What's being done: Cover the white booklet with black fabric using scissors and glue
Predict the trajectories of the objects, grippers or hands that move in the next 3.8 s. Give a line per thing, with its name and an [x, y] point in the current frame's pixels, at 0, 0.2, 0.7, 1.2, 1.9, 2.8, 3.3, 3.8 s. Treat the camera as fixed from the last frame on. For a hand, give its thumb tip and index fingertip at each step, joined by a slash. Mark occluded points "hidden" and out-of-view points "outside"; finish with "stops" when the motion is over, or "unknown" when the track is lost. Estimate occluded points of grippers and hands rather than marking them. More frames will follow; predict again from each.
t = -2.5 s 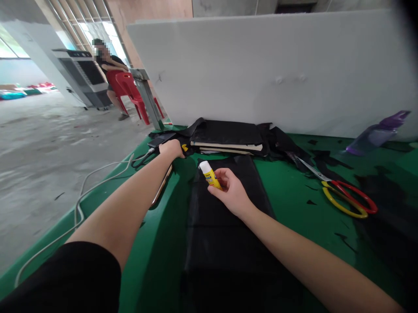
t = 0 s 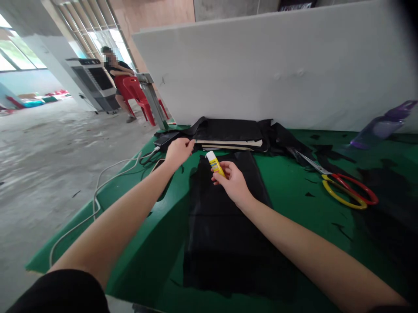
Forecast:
yellow and white glue stick: [216, 165] [222, 162] [224, 160] [224, 159] [229, 156] [211, 159] [202, 163] [204, 166]
black fabric sheet: [229, 226] [229, 226] [228, 226] [227, 229] [230, 236] [225, 223] stops
left hand: [194, 142]/[193, 150] [201, 154]/[201, 155] [205, 163]/[206, 162] [214, 183]/[216, 180] [210, 186]/[214, 180] [205, 183]/[209, 178] [205, 182]/[201, 163] [205, 182]/[203, 168]
right hand: [214, 173]/[219, 166] [220, 168]/[224, 162] [224, 164]/[226, 161] [228, 161]/[227, 159] [229, 147]/[231, 148] [214, 143]/[211, 156] [199, 152]/[201, 161] [199, 154]/[202, 166]

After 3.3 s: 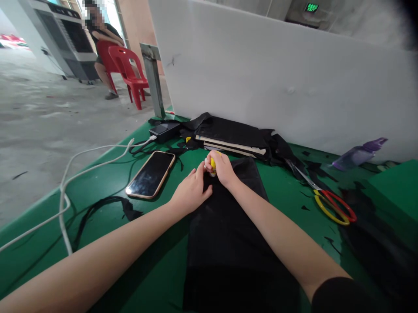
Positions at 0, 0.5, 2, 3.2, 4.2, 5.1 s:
yellow and white glue stick: [213, 164] [215, 168] [219, 161] [216, 162] [230, 160] [226, 162]
left hand: [210, 185]/[209, 163] [211, 185]/[210, 170] [211, 185]/[212, 179] [210, 185]/[210, 164] [211, 185]/[211, 169] [211, 185]/[211, 170]
right hand: [212, 152]/[212, 162] [211, 154]/[213, 167] [208, 155]/[215, 163] [211, 158]/[218, 165] [228, 151]/[228, 160] [221, 160]/[228, 166]

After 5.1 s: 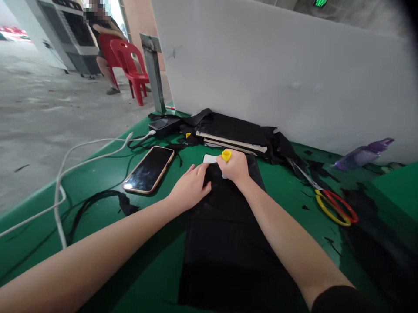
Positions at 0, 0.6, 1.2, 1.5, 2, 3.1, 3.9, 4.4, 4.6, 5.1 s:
yellow and white glue stick: [226, 158] [221, 160] [223, 166] [236, 156] [223, 160] [231, 156] [222, 159] [230, 158] [224, 159] [228, 156]
left hand: [210, 181]/[210, 166] [209, 181]/[211, 167] [209, 181]/[211, 166] [209, 181]/[210, 169] [209, 182]/[210, 176] stops
right hand: [220, 156]/[228, 162] [216, 153]/[221, 161] [219, 155]/[220, 164] [237, 146]/[233, 155] [218, 153]/[221, 160] [225, 149]/[224, 154] [220, 151]/[218, 152] [223, 153]/[219, 148] [223, 151]/[217, 150] [224, 154]/[218, 147]

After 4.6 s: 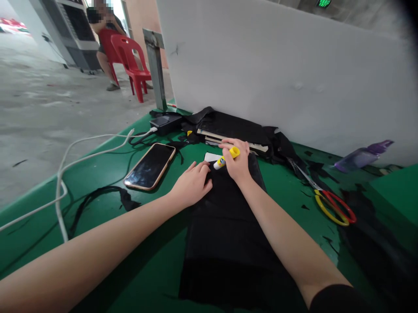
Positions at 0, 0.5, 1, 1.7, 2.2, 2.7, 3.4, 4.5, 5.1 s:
yellow and white glue stick: [226, 157] [229, 154] [224, 156] [223, 157] [222, 157] [241, 147] [269, 132] hidden [267, 154]
left hand: [211, 179]/[211, 173] [211, 179]/[211, 174] [210, 179]/[209, 155] [211, 179]/[209, 155] [211, 179]/[210, 156] [211, 179]/[209, 157] [211, 179]/[211, 158] [211, 179]/[213, 157] [198, 157]/[202, 152]

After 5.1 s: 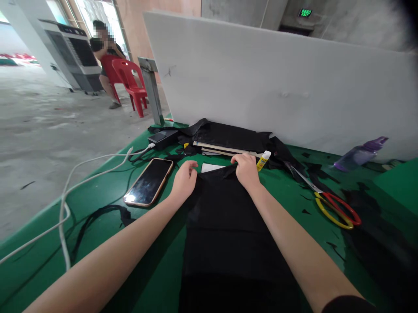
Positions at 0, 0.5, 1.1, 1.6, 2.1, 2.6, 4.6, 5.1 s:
left hand: [194, 169]/[198, 164] [195, 156]/[201, 162] [201, 163]/[203, 163] [194, 151]/[199, 160] [194, 159]/[197, 157] [197, 161]/[199, 158] [207, 158]/[210, 164] [211, 168]/[209, 169]
right hand: [239, 164]/[232, 164] [233, 168]/[224, 163] [223, 169]/[220, 157] [214, 166]/[213, 160] [220, 159]/[216, 152] [219, 163]/[213, 158] [229, 152]/[225, 154] [233, 143]/[226, 140]

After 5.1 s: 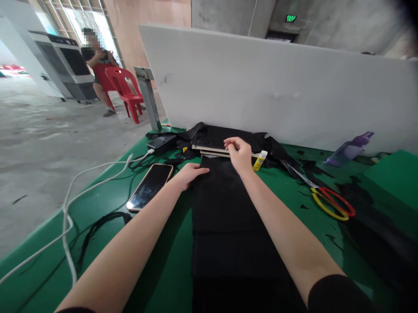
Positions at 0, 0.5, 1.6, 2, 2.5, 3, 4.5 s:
left hand: [211, 169]/[210, 170] [210, 169]/[208, 167] [207, 165]/[204, 167] [206, 165]/[197, 168] [201, 153]/[202, 159] [203, 161]/[199, 158] [205, 162]/[204, 161]
right hand: [231, 144]/[225, 142] [240, 165]/[234, 163] [228, 159]/[223, 160] [215, 155]/[215, 160] [211, 154]/[216, 165] [210, 154]/[213, 165] [210, 158]/[209, 163]

